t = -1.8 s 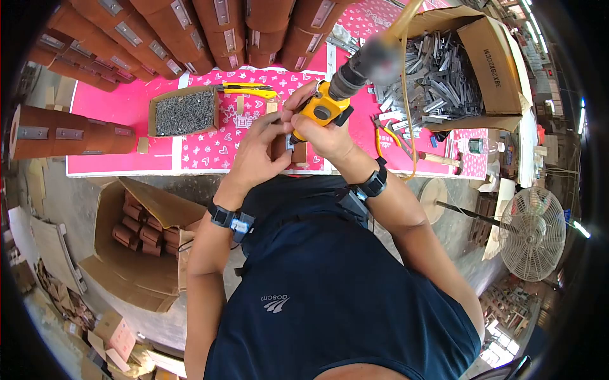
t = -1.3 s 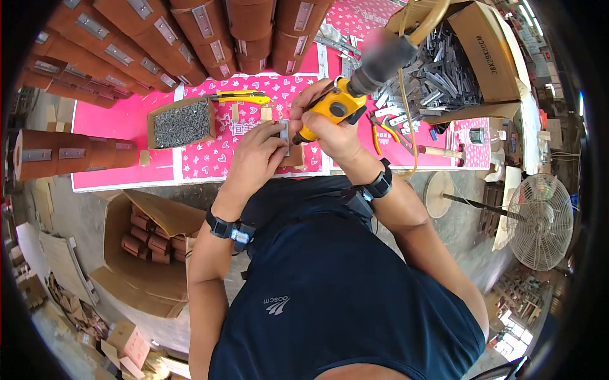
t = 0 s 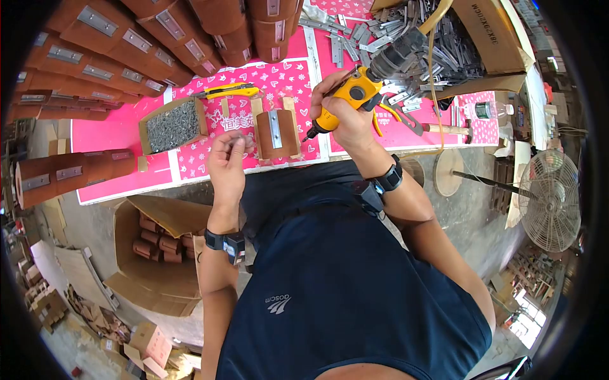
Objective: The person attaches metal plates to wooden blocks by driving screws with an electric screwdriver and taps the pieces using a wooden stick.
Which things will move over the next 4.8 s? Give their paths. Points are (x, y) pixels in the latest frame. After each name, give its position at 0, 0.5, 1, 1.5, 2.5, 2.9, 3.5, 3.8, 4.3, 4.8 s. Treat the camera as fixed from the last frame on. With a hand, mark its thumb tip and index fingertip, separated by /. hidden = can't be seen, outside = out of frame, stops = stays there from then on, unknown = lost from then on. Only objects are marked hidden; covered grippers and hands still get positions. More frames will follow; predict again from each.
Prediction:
yellow and black power screwdriver: (363, 86) (376, 104) (385, 144) (374, 150) (380, 143) (381, 136) (384, 135) (385, 131) (381, 130) (380, 127)
left hand: (239, 137)/(240, 130) (263, 105)/(263, 100) (264, 106)/(264, 102) (263, 107)/(264, 104) (242, 134)/(239, 126) (265, 105)/(264, 99) (267, 107)/(268, 105) (261, 114)/(262, 108) (270, 114)/(271, 113) (254, 125)/(255, 118)
right hand: (326, 97)/(324, 87) (341, 109)/(342, 101) (353, 126)/(359, 119) (343, 131)/(347, 120) (343, 126)/(351, 117) (344, 123)/(353, 114) (347, 123)/(356, 112) stops

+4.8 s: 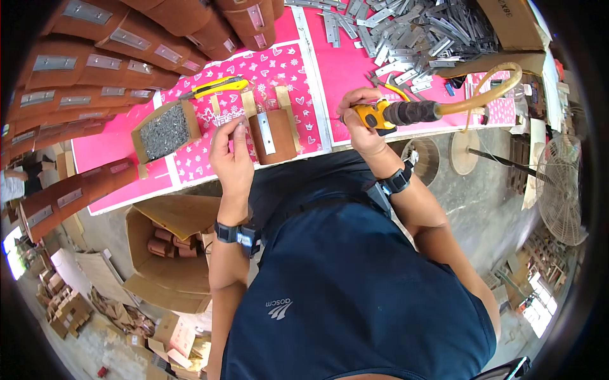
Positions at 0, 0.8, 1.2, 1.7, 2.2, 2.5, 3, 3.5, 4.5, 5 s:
yellow and black power screwdriver: (384, 115) (314, 81) (299, 91) (289, 98) (277, 102) (307, 104) (295, 95) (303, 110) hidden hidden
left hand: (242, 124)/(242, 117) (265, 150)/(261, 146) (264, 151)/(258, 149) (264, 152)/(259, 150) (264, 152)/(258, 149) (265, 157)/(256, 156) (267, 151)/(259, 149) (272, 149)/(268, 143) unknown
right hand: (343, 109)/(354, 95) (257, 122)/(241, 97) (247, 130)/(232, 110) (243, 139)/(227, 119) (232, 144)/(220, 123) (254, 132)/(257, 107) (250, 128)/(246, 107) (246, 146)/(249, 141) unknown

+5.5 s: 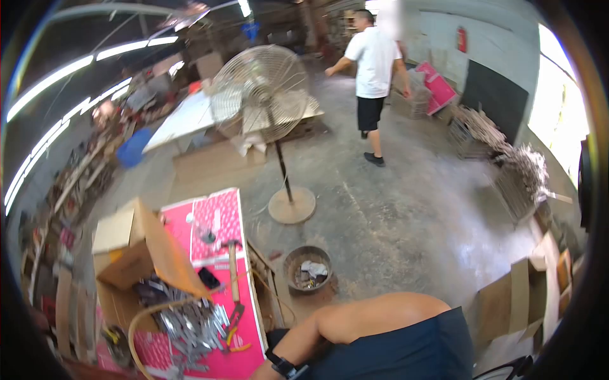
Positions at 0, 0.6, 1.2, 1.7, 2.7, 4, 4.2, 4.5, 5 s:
left hand: (249, 372)/(242, 375) outside outside outside outside outside outside outside outside

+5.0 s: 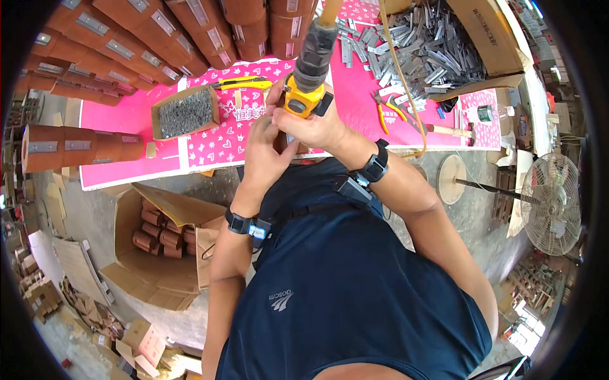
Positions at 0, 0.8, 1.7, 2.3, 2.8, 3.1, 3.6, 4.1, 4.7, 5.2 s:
yellow and black power screwdriver: (307, 84) (313, 86) (314, 89) (322, 58) (316, 57) (306, 60) (308, 59) (299, 73) (309, 56) (314, 68)
left hand: (297, 138)/(286, 115) (307, 151)/(282, 107) stops
right hand: (275, 113)/(273, 95) (275, 115)/(275, 99) (278, 113)/(277, 101) (289, 85)/(282, 74) (285, 82)/(279, 74) (277, 86)/(271, 79) (275, 87)/(272, 80) (269, 104)/(267, 94) (281, 86)/(277, 81) (282, 97)/(279, 89)

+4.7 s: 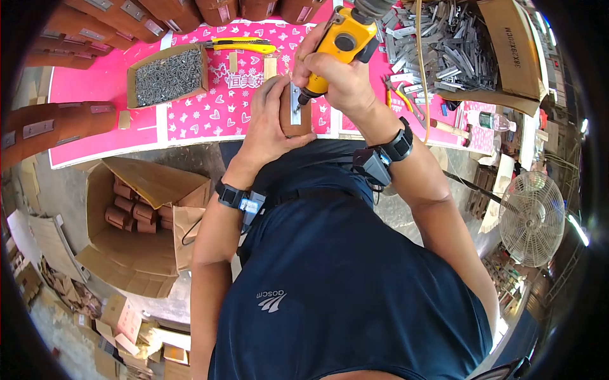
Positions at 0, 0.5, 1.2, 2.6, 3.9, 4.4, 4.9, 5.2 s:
yellow and black power screwdriver: (351, 30) (355, 46) (402, 113) (389, 125) (458, 84) (396, 60) (357, 43) (357, 40)
brown cylindrical wooden block: (295, 111) (295, 110) (296, 110) (313, 108) (313, 108) (313, 108) (299, 110) (299, 108)
left hand: (311, 134)/(287, 77) (312, 134)/(289, 75) (312, 134)/(289, 76) (165, 72)/(162, 69) (322, 123)/(320, 114) (304, 97)/(305, 85) (298, 98)/(288, 77) (299, 103)/(285, 73)
right hand: (307, 58)/(302, 51) (306, 72)/(303, 62) (335, 105)/(335, 87) (366, 113)/(375, 102) (415, 89)/(412, 67) (346, 75)/(349, 50) (308, 63)/(312, 42) (309, 60)/(310, 43)

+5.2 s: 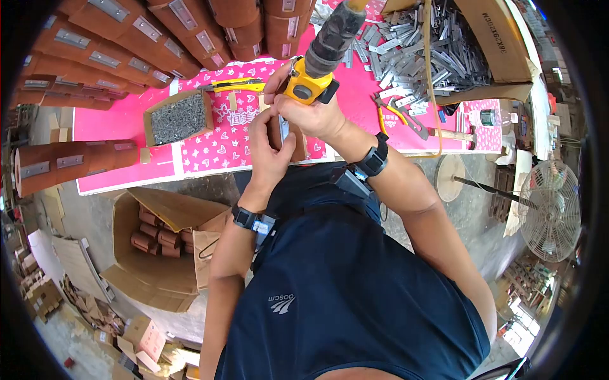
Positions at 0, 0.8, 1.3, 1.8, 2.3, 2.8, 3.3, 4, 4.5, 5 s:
yellow and black power screwdriver: (314, 73) (342, 74) (332, 48) (326, 42) (326, 36) (316, 43) (298, 49) (293, 86) (402, 119) (408, 128)
left hand: (289, 133)/(273, 109) (284, 138)/(267, 105) (296, 151)/(266, 105) (295, 149)/(265, 103) (295, 149)/(265, 103) (295, 149)/(265, 103) (295, 148)/(266, 104) (295, 148)/(268, 107) (299, 157)/(291, 104) (288, 160)/(273, 106)
right hand: (276, 99)/(274, 85) (295, 89)/(291, 76) (296, 70)/(288, 58) (291, 63)/(283, 55) (293, 58)/(285, 50) (282, 67)/(274, 59) (266, 79)/(264, 71) (260, 112)/(256, 99) (372, 117)/(374, 106) (380, 122)/(384, 114)

